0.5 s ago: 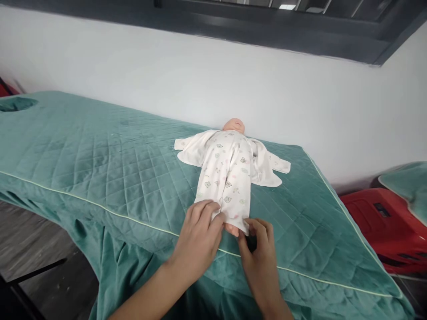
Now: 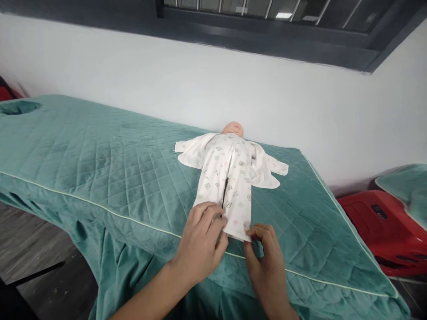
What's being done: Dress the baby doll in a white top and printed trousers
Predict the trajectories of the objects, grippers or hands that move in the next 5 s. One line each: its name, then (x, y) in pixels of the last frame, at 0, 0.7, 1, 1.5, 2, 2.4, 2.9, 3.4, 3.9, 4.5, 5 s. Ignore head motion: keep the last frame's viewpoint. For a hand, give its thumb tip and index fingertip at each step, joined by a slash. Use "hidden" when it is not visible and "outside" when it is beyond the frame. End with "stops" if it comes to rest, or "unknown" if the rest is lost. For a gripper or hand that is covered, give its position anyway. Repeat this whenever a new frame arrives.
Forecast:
white printed baby top: (232, 149) (232, 149) (231, 147) (232, 148) (231, 143) (229, 138) (231, 145) (232, 144) (230, 150) (231, 151) (233, 148)
left hand: (222, 226)/(227, 223) (210, 140)/(212, 137) (209, 137)/(206, 137) (208, 140)/(198, 143) (213, 132)/(207, 137) (237, 142)/(239, 147) (228, 135)/(226, 134) (224, 132)/(229, 131) (232, 135)/(233, 132) (230, 133)/(232, 136) (233, 131)/(234, 130)
right hand: (247, 236)/(244, 234) (250, 149)/(251, 145) (254, 145)/(256, 145) (258, 152)/(267, 161) (252, 141)/(255, 141) (244, 139)/(243, 140) (245, 150)/(252, 157) (241, 149)/(243, 155) (232, 140)/(238, 139) (235, 135)/(235, 138) (238, 130)/(235, 131)

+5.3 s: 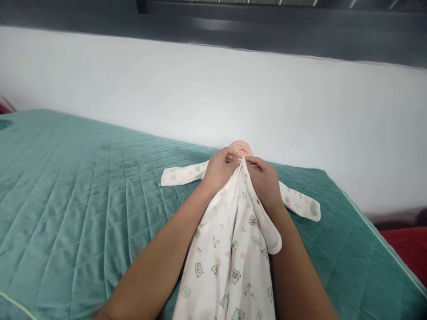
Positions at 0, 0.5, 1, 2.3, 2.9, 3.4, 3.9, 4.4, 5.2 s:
left hand: (238, 161)/(239, 158) (239, 161)/(239, 158) (244, 160)/(240, 158) (231, 170)/(236, 172) (235, 182)/(234, 185) (242, 181)/(242, 183) (238, 181)/(239, 183) (238, 183)/(241, 178) (237, 183)/(240, 175)
right hand: (246, 162)/(241, 159) (241, 163)/(240, 161) (238, 166)/(241, 163) (247, 174)/(249, 172) (241, 186)/(244, 188) (246, 183)/(245, 184) (244, 188)/(243, 182) (235, 192)/(242, 184) (234, 195)/(240, 182)

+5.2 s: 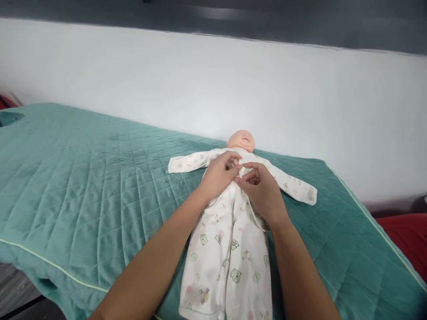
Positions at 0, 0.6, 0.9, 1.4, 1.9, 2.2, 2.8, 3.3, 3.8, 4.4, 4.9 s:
left hand: (240, 167)/(243, 160) (237, 166)/(241, 161) (237, 164)/(237, 165) (235, 190)/(230, 188) (232, 189)/(226, 189) (241, 185)/(235, 182) (247, 183)/(246, 183) (245, 184)/(244, 184) (247, 185)/(241, 186) (240, 188)/(239, 187) (234, 191)/(241, 185)
right hand: (237, 177)/(242, 167) (238, 177)/(241, 168) (238, 176)/(243, 166) (243, 191)/(255, 201) (247, 180)/(256, 193) (250, 176)/(255, 185) (246, 176)/(248, 187) (246, 176)/(248, 185) (246, 175)/(247, 182) (243, 177)/(237, 175) (243, 177)/(236, 174)

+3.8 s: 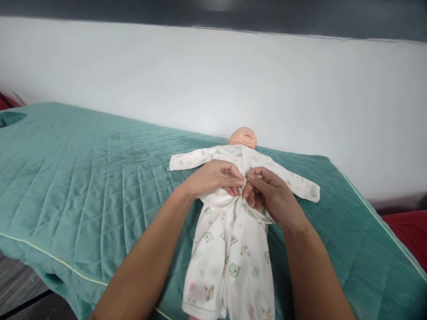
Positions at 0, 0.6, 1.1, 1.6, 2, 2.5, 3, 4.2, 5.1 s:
white printed baby top: (243, 169) (242, 168) (242, 168) (241, 168) (241, 168) (242, 167) (240, 174) (239, 177) (239, 174)
left hand: (249, 182)/(242, 184) (241, 185)/(241, 184) (236, 188)/(242, 182) (234, 186)/(240, 178) (242, 186)/(239, 181) (243, 186)/(243, 183) (223, 154)/(220, 155) (199, 192)/(203, 188) (205, 203)/(201, 211)
right hand: (248, 172)/(249, 179) (245, 174)/(238, 172) (245, 174)/(238, 171) (245, 173)/(238, 170) (243, 174)/(237, 171) (247, 174)/(239, 171) (293, 167)/(286, 158) (267, 221)/(271, 201) unknown

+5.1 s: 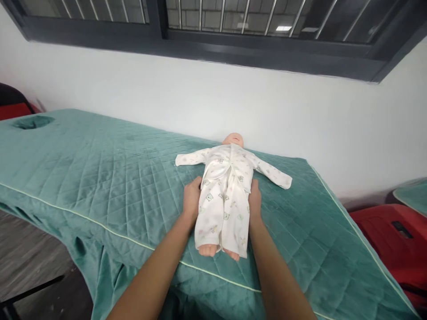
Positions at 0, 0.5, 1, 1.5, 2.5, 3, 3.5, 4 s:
white printed baby top: (230, 164) (228, 165) (228, 168) (226, 168) (227, 173) stops
printed baby trousers: (224, 212) (224, 215) (222, 225) stops
baby doll: (228, 177) (227, 179) (226, 185) stops
left hand: (205, 186)/(202, 191) (203, 190)/(200, 194) (202, 186)/(202, 183) (207, 189)/(211, 187) (189, 172)/(189, 160) (179, 163)/(180, 152) (170, 162)/(173, 152) (171, 163)/(173, 154)

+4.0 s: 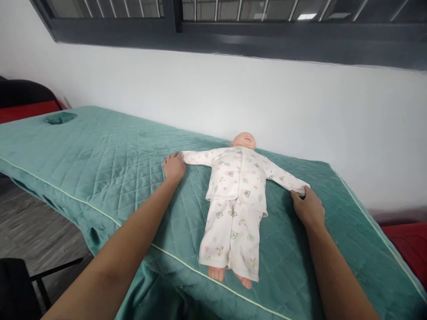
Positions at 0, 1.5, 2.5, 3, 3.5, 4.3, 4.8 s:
left hand: (180, 162)/(182, 153) (180, 167)/(184, 155) (206, 258)/(211, 257) (200, 270)/(204, 262) (216, 268)/(222, 248) (244, 279)/(246, 264) (234, 280)/(240, 267)
right hand: (293, 190)/(300, 188) (292, 192)/(303, 187) (231, 263)/(222, 258) (234, 280)/(228, 281) (249, 279)/(252, 267) (242, 271)/(246, 279) (246, 283)/(248, 288)

